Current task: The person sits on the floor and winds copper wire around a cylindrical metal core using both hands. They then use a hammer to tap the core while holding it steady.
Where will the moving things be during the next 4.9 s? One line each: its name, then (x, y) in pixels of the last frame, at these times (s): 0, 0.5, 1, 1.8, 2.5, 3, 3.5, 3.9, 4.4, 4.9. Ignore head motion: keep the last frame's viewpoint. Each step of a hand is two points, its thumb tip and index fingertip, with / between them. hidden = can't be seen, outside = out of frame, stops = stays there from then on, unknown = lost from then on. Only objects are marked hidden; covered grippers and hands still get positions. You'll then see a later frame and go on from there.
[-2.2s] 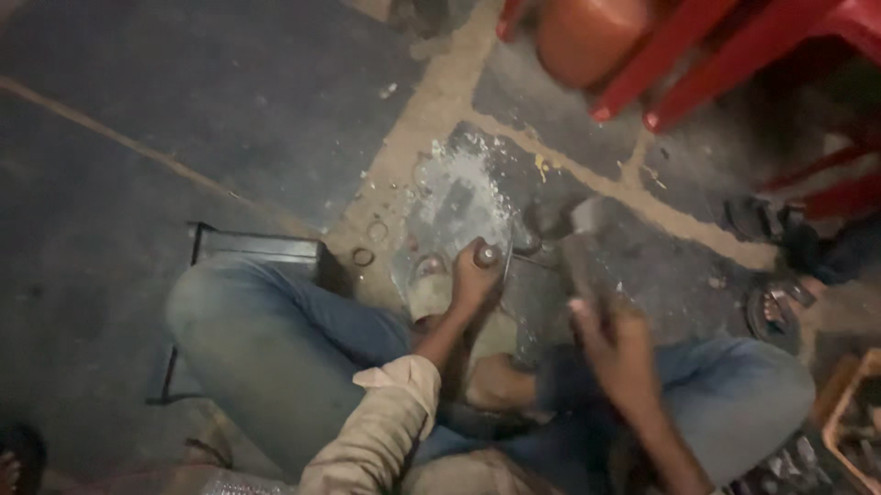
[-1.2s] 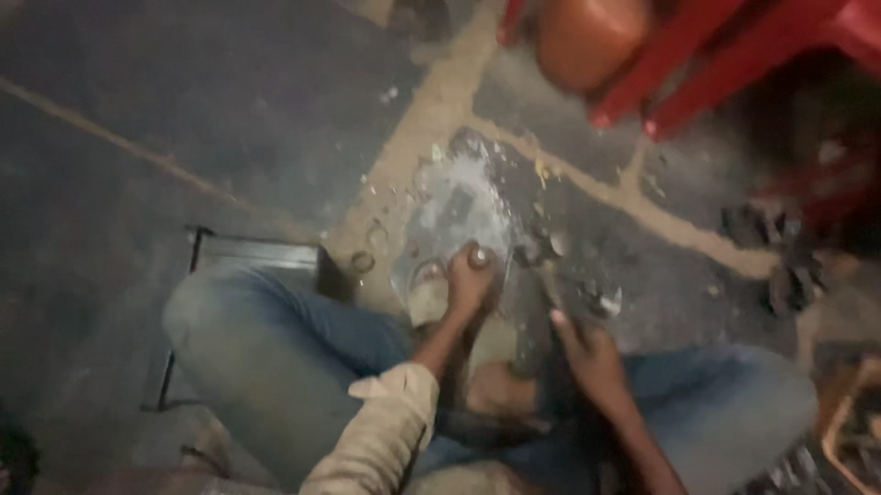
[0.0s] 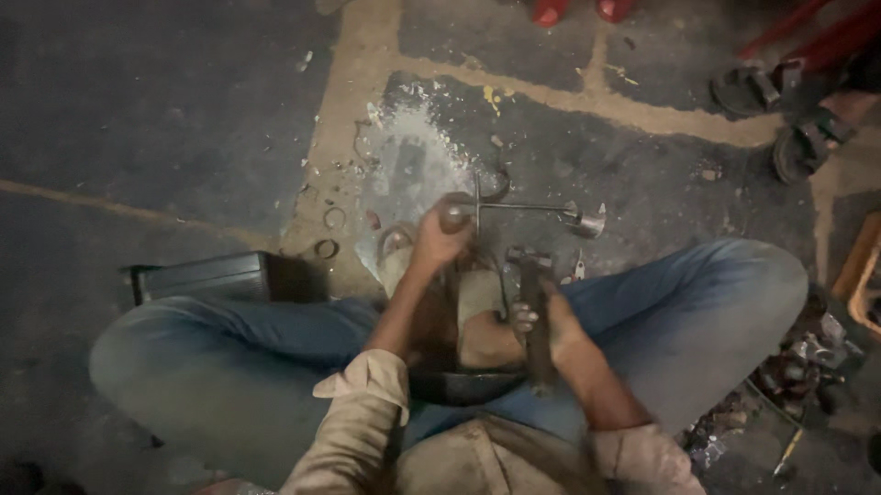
hammer with dark handle: (534, 313) (531, 321) (523, 331) (522, 331) (524, 321) stops
screwdriver with yellow-brown handle: (453, 220) (447, 219) (438, 225) (418, 232) (342, 179) (353, 217) (367, 191) (390, 199) (397, 205) (411, 205)
left hand: (472, 219)/(468, 206) (508, 221)/(503, 220) (474, 230)/(468, 224) (431, 169)/(426, 188) (315, 160)/(316, 155) (310, 190)/(322, 189) (318, 161)/(338, 167) (401, 187)/(406, 201) (411, 195)/(414, 201) (425, 197)/(425, 173)
right hand: (540, 277)/(523, 302) (539, 288)/(518, 307) (528, 293)/(508, 317) (527, 296)/(510, 307) (526, 283)/(515, 309) stops

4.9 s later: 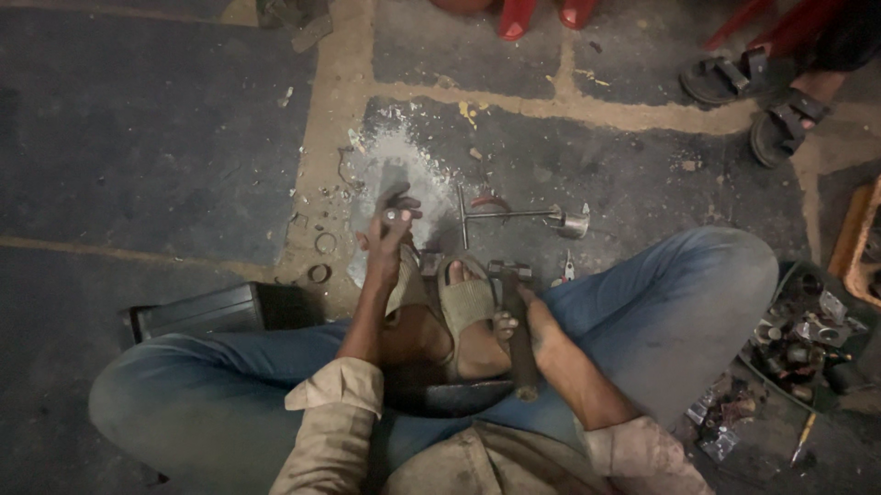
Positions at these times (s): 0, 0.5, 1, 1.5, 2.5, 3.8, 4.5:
hammer with dark handle: (518, 323) (519, 324) (517, 322) (517, 318) (516, 321) (503, 302) (629, 275)
screwdriver with yellow-brown handle: (395, 224) (412, 233) (406, 237) (408, 236) (402, 242) (426, 246) (442, 240)
left hand: (407, 215)/(406, 192) (433, 226)/(428, 228) (426, 228)/(419, 240) (434, 226)/(423, 238) (426, 227)/(415, 246) (444, 240)/(437, 239) (458, 237)/(448, 234)
right hand: (517, 284)/(505, 311) (517, 286)/(506, 312) (516, 285)/(502, 305) (515, 282)/(502, 305) (517, 283)/(502, 310) (494, 273)/(492, 298) (561, 295)/(566, 279)

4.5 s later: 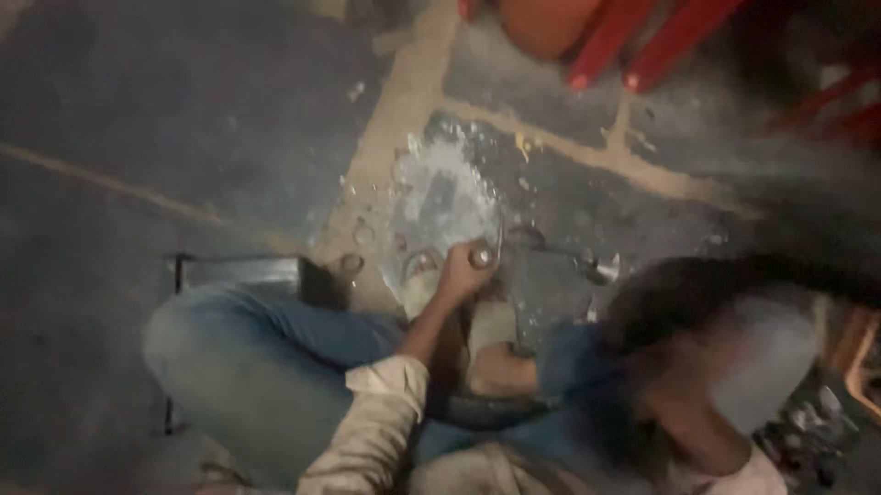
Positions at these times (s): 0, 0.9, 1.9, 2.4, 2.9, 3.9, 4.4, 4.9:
hammer with dark handle: (661, 330) (647, 287) (544, 314) (542, 316) (538, 317) stops
screwdriver with yellow-brown handle: (480, 258) (468, 256) (383, 253) (390, 250) (365, 250) (415, 241) (423, 250) (427, 253)
left hand: (497, 259)/(487, 255) (491, 257)/(483, 254) (383, 229)/(386, 234) (365, 226)/(374, 241) (335, 226)/(362, 233) (440, 232)/(437, 236) (450, 245)/(439, 255) (454, 252)/(447, 259)
right hand: (590, 336)/(596, 322) (597, 286)/(622, 287) (544, 293)/(533, 327) (543, 292)/(527, 324) (539, 292)/(521, 322) (539, 293)/(527, 327) stops

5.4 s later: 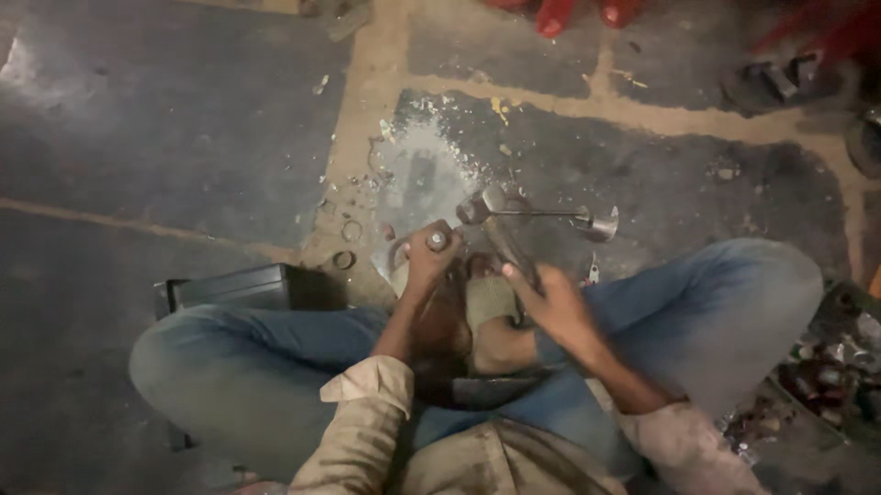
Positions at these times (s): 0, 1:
hammer with dark handle: (526, 275) (507, 281)
left hand: (458, 236)/(448, 244) (466, 239)/(468, 238)
right hand: (509, 272)/(518, 282) (488, 289)/(510, 288)

